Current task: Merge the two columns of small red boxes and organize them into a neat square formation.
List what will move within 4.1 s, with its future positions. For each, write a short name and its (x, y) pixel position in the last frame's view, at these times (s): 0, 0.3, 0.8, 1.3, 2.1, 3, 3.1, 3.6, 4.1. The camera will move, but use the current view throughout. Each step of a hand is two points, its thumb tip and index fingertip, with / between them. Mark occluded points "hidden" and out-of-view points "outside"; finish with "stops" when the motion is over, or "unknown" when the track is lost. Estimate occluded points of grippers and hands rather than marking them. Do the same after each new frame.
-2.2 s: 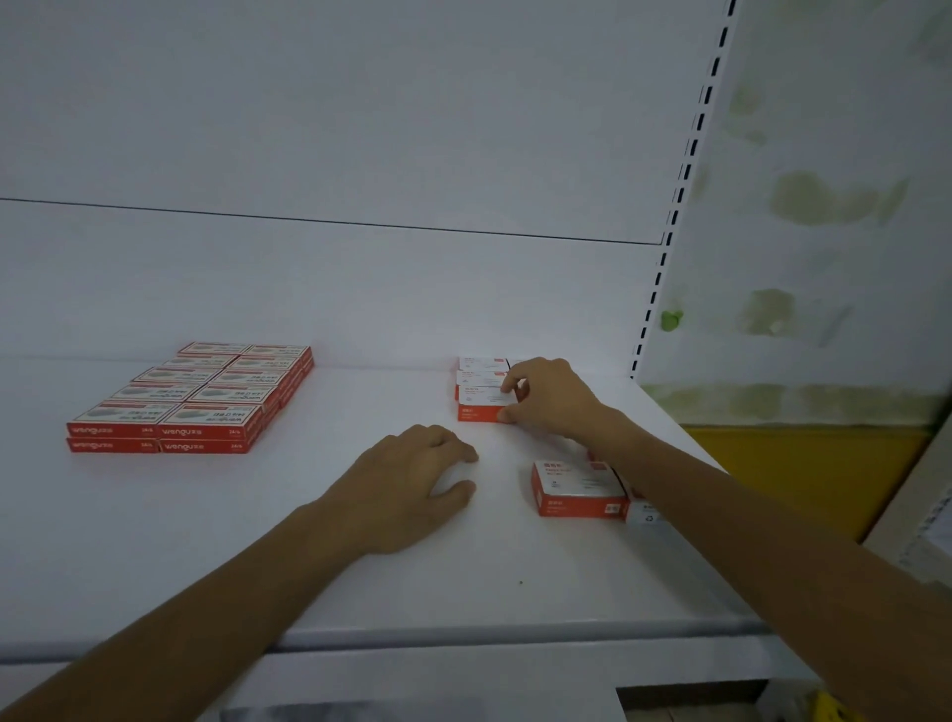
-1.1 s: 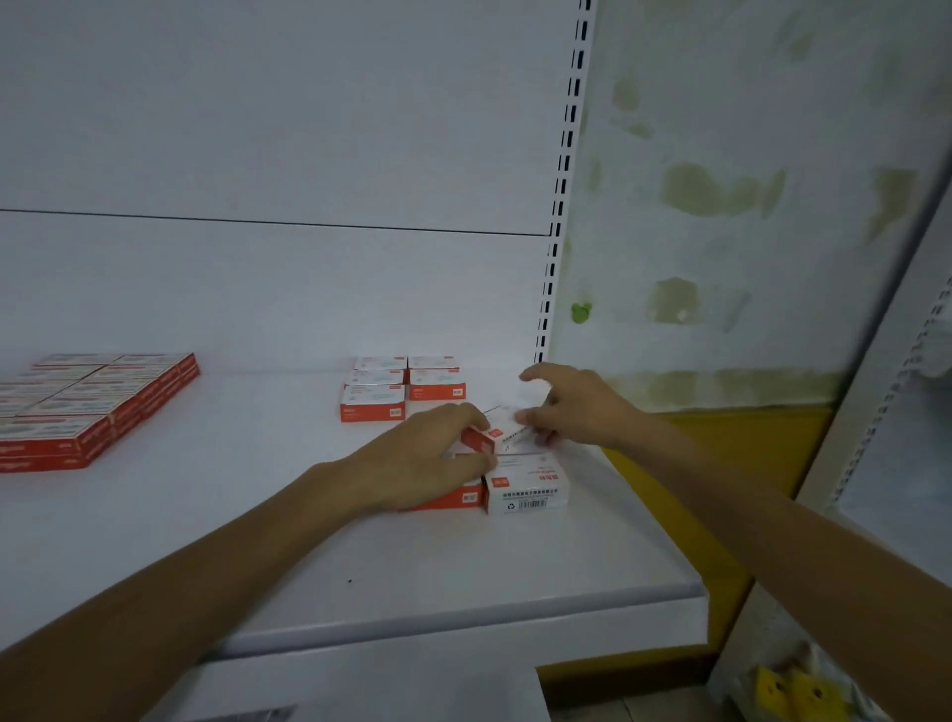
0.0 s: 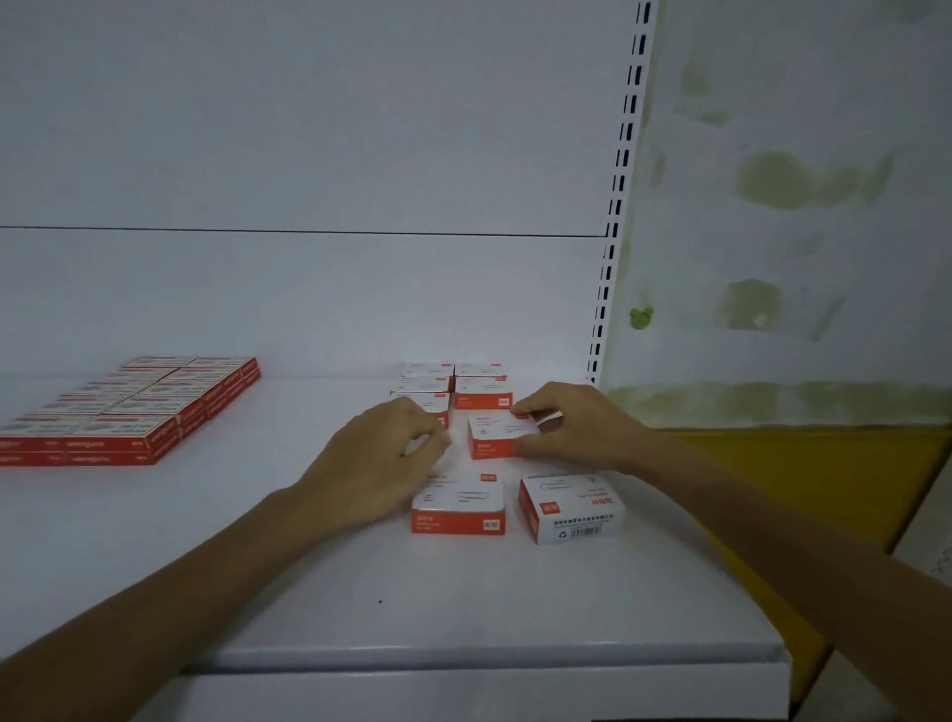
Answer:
small red and white box: (501, 435) (487, 420) (479, 410) stops
small red and white box: (458, 503) (462, 503) (457, 490) (421, 464) (396, 463) (398, 434) (405, 429) stops
small red and white box: (571, 506) (571, 506) (571, 506) (571, 506) (571, 506) (571, 506) (571, 506) (553, 495) (538, 472)
left hand: (451, 428)/(454, 436) (461, 477)/(461, 458) (465, 491)/(457, 452) (415, 504)/(415, 430) (365, 485)/(369, 479) (366, 478)/(384, 459) (376, 476)/(395, 460) (545, 523)/(539, 456) (542, 502)/(532, 410)
right hand: (506, 439)/(505, 398) (491, 428)/(505, 401) (480, 419)/(502, 389) (447, 488)/(450, 433) (418, 470)/(432, 422) (429, 426)/(441, 407) (463, 404)/(466, 399) (542, 487)/(551, 446) (537, 485)/(517, 426)

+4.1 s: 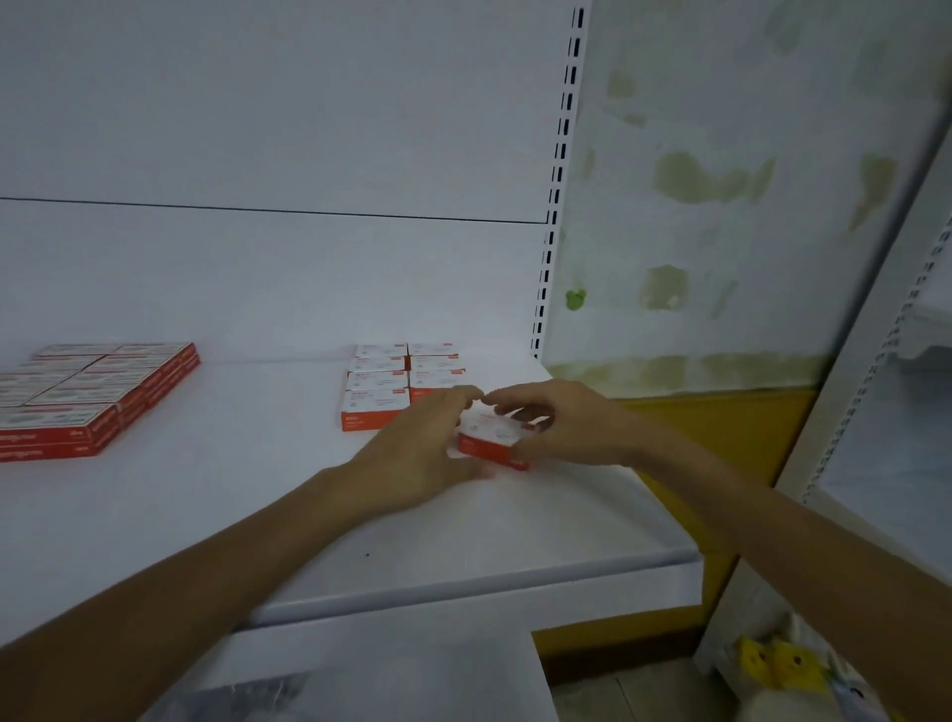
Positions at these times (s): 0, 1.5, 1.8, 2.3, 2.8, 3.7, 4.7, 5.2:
small red and white box: (495, 438) (447, 406) stops
left hand: (504, 460)/(490, 381) (436, 432)/(434, 443) (420, 436)/(418, 443) (415, 433)/(371, 355) (398, 336)/(363, 326) (414, 340)/(398, 355) (428, 407)/(388, 352) (384, 363)/(371, 336)
right hand: (498, 447)/(476, 397) (449, 416)/(455, 388) (445, 401)/(457, 378) (427, 333)/(449, 328) (429, 335)/(433, 351) (424, 338)/(432, 367) (439, 354)/(433, 364) (414, 336)/(425, 334)

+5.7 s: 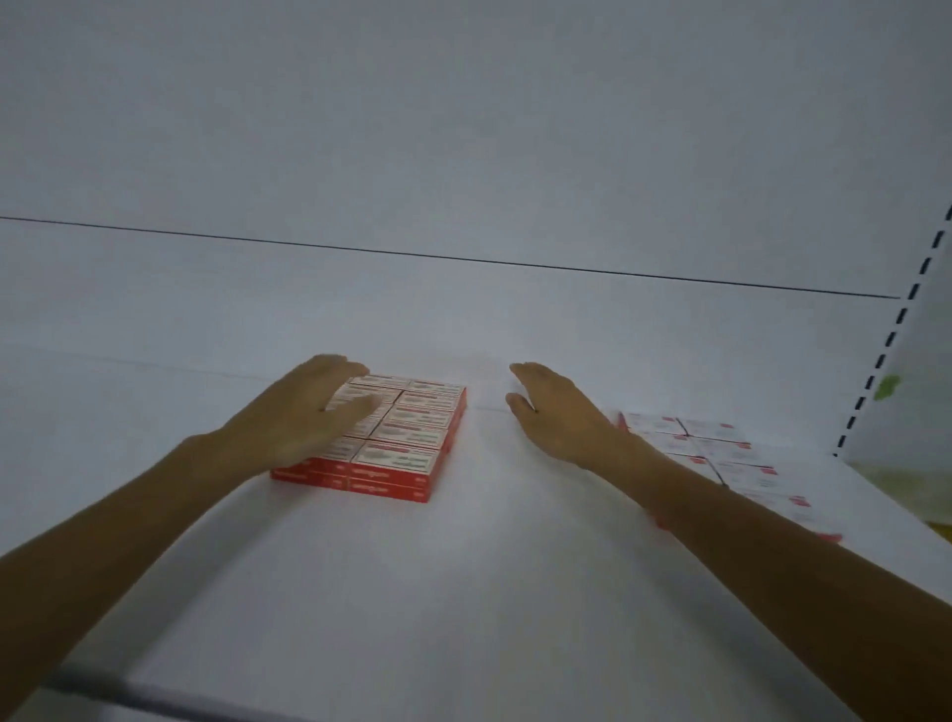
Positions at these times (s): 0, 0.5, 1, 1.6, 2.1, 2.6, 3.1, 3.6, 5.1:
left hand: (380, 398)/(379, 369) (380, 390)/(390, 388) (377, 383)/(375, 366) (331, 392)/(354, 396) (316, 469)/(326, 385) (335, 472)/(338, 401) (352, 455)/(348, 399) (336, 487)/(347, 382) (389, 400)/(389, 406)
right hand: (513, 391)/(517, 379) (422, 385)/(432, 395) (409, 379)/(415, 391) (401, 408)/(402, 404) (359, 462)/(406, 396) (359, 455)/(388, 415) (360, 452)/(376, 421) (348, 482)/(402, 402) (410, 395)/(424, 405)

